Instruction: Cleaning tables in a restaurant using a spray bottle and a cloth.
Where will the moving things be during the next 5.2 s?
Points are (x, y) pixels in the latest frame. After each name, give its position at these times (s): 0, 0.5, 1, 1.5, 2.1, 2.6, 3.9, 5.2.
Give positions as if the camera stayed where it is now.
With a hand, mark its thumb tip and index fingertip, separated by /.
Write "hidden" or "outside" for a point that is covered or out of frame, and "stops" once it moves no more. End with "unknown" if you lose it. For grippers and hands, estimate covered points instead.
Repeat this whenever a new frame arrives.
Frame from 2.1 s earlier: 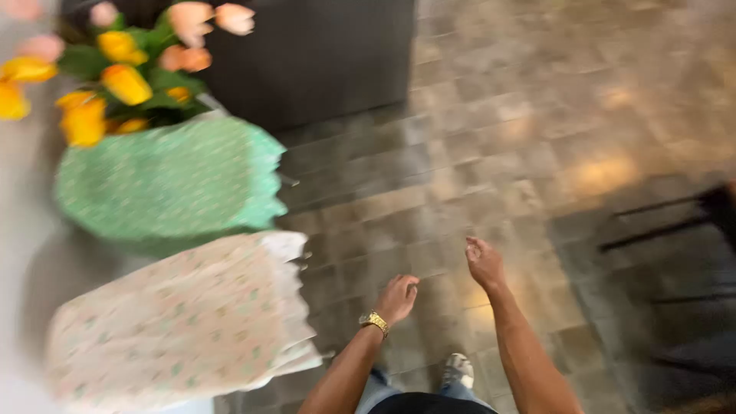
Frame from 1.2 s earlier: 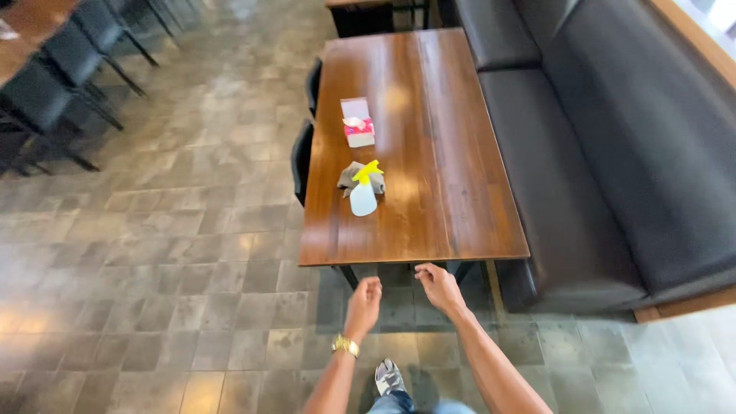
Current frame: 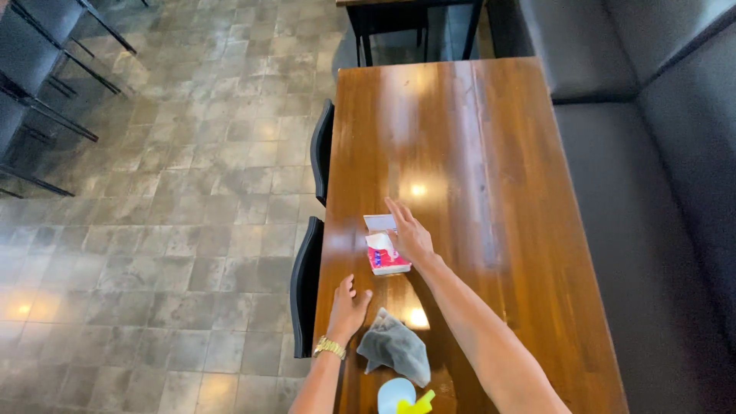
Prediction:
spray bottle with yellow trigger: (401, 399) (401, 399) (401, 399) (401, 399) outside outside (322, 307) (378, 274)
gray cleaning cloth: (394, 346) (394, 346) (394, 346) (394, 346) (394, 346) (393, 344) (421, 375) (374, 320)
pink tissue pack: (388, 254) (392, 252) (455, 245) (461, 243) stops
clear table number 4 stand: (379, 223) (444, 222) (451, 217) stops
left hand: (367, 293)/(352, 276) (391, 278)/(373, 225) (456, 267)/(449, 225) (400, 316)/(410, 304) outside/(434, 381) outside (351, 313)/(367, 294) (404, 293)/(420, 284)
right hand: (389, 229)/(390, 199) (457, 217)/(448, 208) (499, 252)/(506, 237) (480, 361)/(474, 346) (438, 356)/(439, 343) (405, 353)/(404, 342) (409, 380)/(445, 365) (342, 300)/(373, 291)

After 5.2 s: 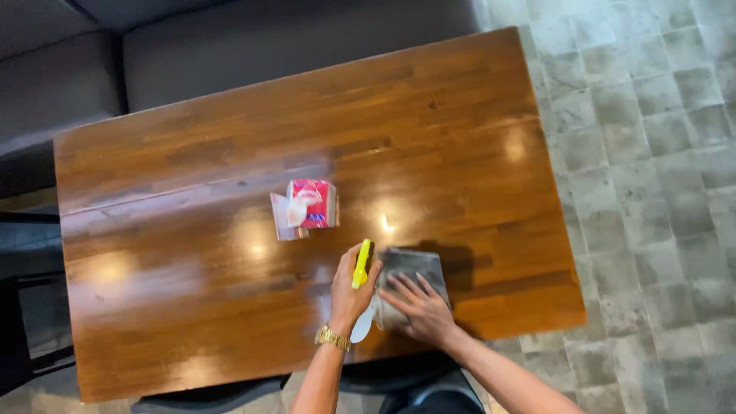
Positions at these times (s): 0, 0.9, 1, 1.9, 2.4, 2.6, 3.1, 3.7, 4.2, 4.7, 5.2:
spray bottle with yellow trigger: (362, 296) (344, 230) (351, 217) (361, 201) (202, 378) outside (91, 368) (56, 283) (20, 295) (34, 293) outside
gray cleaning cloth: (411, 285) (421, 196) (399, 140) (401, 279) (436, 285) (266, 324) (249, 237) (247, 131) (81, 248) (211, 135) (88, 367)
left hand: (378, 262)/(365, 244) (350, 221)/(345, 204) (357, 208)/(351, 192) (362, 187)/(364, 169) (203, 364)/(199, 347) outside/(121, 399) (86, 346)/(74, 326) (60, 266)/(55, 245) (22, 282)/(8, 268) (35, 282)/(25, 266) outside
right hand: (397, 327)/(380, 292) (394, 210)/(398, 177) (372, 148)/(377, 120) (387, 292)/(390, 271) (409, 292)/(425, 271) (264, 356)/(253, 332) (229, 245)/(232, 214) (227, 124)/(251, 109) (88, 277)/(62, 248) (194, 143)/(204, 117) (86, 390)/(75, 364)

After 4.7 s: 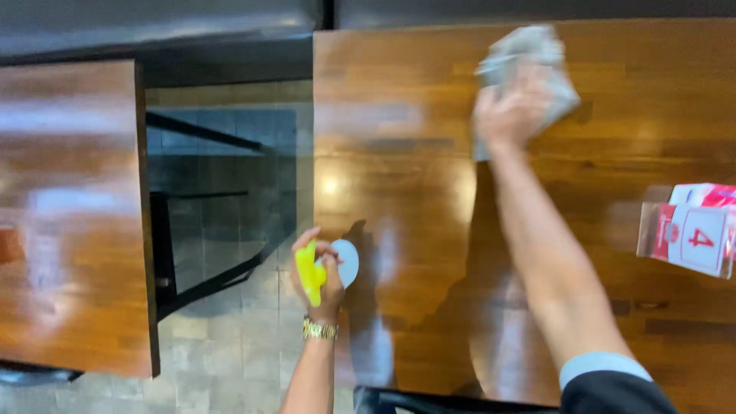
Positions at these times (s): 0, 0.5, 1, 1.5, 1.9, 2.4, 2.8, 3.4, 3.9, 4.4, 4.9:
spray bottle with yellow trigger: (327, 268) (240, 334) (339, 372) (414, 290) (411, 263) (411, 261) (411, 259) (322, 342) outside (67, 406) outside
gray cleaning cloth: (524, 84) (346, 353) (438, 354) (723, 389) (537, 277) (473, 236) (574, 162) (392, 310) (201, 345) (140, 339) (53, 257)
left hand: (327, 253)/(319, 231) (247, 314)/(244, 284) (346, 350)/(352, 328) (417, 273)/(421, 250) (410, 247)/(410, 221) (412, 248)/(415, 221) (409, 249)/(415, 223) (324, 320)/(320, 296) outside (56, 382)/(60, 361) outside
right hand: (493, 90)/(529, 56) (342, 379)/(334, 349) (410, 358)/(435, 340) (710, 374)/outside (498, 294)/(525, 255) (457, 275)/(457, 239) (543, 173)/(565, 135) (373, 335)/(370, 301) (195, 345)/(195, 337) (129, 338)/(140, 314) (47, 271)/(27, 244)

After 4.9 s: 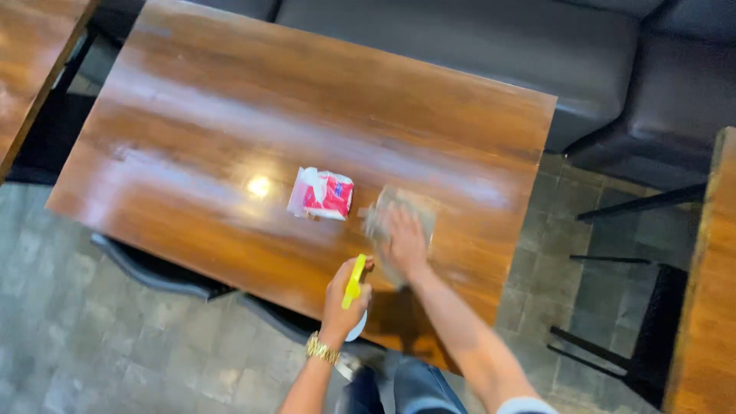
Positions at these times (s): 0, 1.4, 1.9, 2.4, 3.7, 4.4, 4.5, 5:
spray bottle with yellow trigger: (355, 299) (381, 179) (389, 166) (393, 164) (148, 205) (148, 91) (157, 88) (140, 77)
gray cleaning cloth: (398, 229) (450, 76) (427, 166) (514, 150) (202, 232) (338, 69) (331, 61) (209, 91)
left hand: (364, 285)/(367, 257) (385, 176)/(394, 154) (396, 160)/(402, 141) (403, 153)/(409, 136) (163, 187)/(173, 175) (149, 80)/(146, 60) (161, 78)/(162, 59) (146, 69)/(150, 47)
right hand: (379, 240)/(384, 210) (429, 102)/(452, 78) (404, 197)/(413, 162) (486, 161)/(520, 144) (214, 242)/(237, 220) (360, 80)/(389, 76) (349, 76)/(379, 75) (231, 123)/(238, 103)

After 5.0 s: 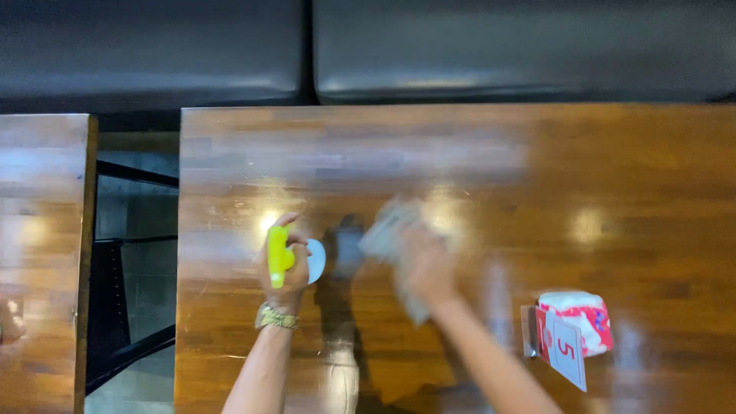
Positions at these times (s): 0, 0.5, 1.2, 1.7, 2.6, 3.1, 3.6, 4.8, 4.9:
spray bottle with yellow trigger: (294, 259) (228, 272) (222, 264) (80, 297) (257, 409) (338, 398) (336, 378) stops
gray cleaning cloth: (403, 247) (366, 124) (476, 177) (196, 164) outside outside outside stops
pink tissue pack: (582, 320) (582, 320) (582, 320) (582, 320) (582, 320) (582, 320) (580, 311) (462, 269) (463, 270)
clear table number 5 stand: (557, 345) (557, 345) (557, 345) (557, 345) (557, 345) (557, 345) (557, 345) (435, 269) (435, 263)
left hand: (295, 243)/(295, 213) (225, 259)/(214, 235) (227, 251)/(221, 224) (93, 277)/(98, 255) (269, 385)/(276, 359) (354, 376)/(326, 337) (555, 380)/(502, 330) (449, 278)/(427, 246) (447, 274)/(426, 244)
right hand: (403, 258)/(401, 227) (349, 134)/(361, 97) (468, 168)/(505, 159) (207, 188)/(202, 152) outside (533, 402)/(562, 389) (557, 340)/(584, 288) (455, 307)/(482, 261) (471, 311)/(487, 271)

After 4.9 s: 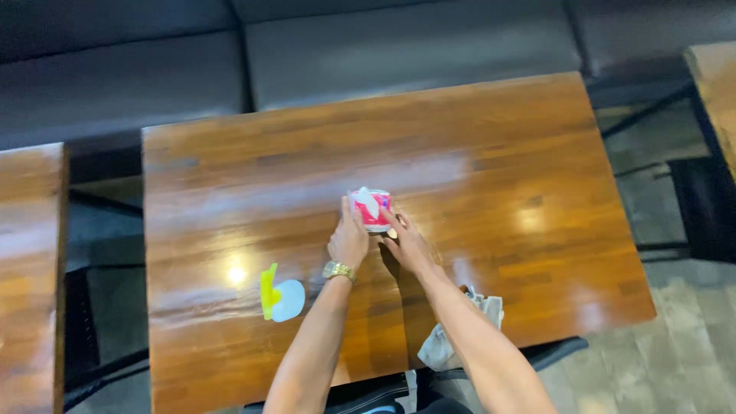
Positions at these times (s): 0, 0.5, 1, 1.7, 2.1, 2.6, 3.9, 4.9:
spray bottle with yellow trigger: (282, 296) (282, 296) (282, 296) (282, 296) (267, 310) outside outside outside
gray cleaning cloth: (460, 331) (460, 331) (465, 320) (428, 251) (307, 348) (271, 329) outside outside
left hand: (359, 212)/(343, 196) (363, 230)/(346, 205) (408, 283)/(389, 260) (306, 326)/(256, 331) (280, 297)/(266, 273) outside outside outside
right hand: (385, 242)/(388, 206) (395, 233)/(405, 200) (439, 320)/(475, 308) (412, 273)/(416, 236) (290, 369)/(295, 333) (265, 333)/(271, 305) outside outside

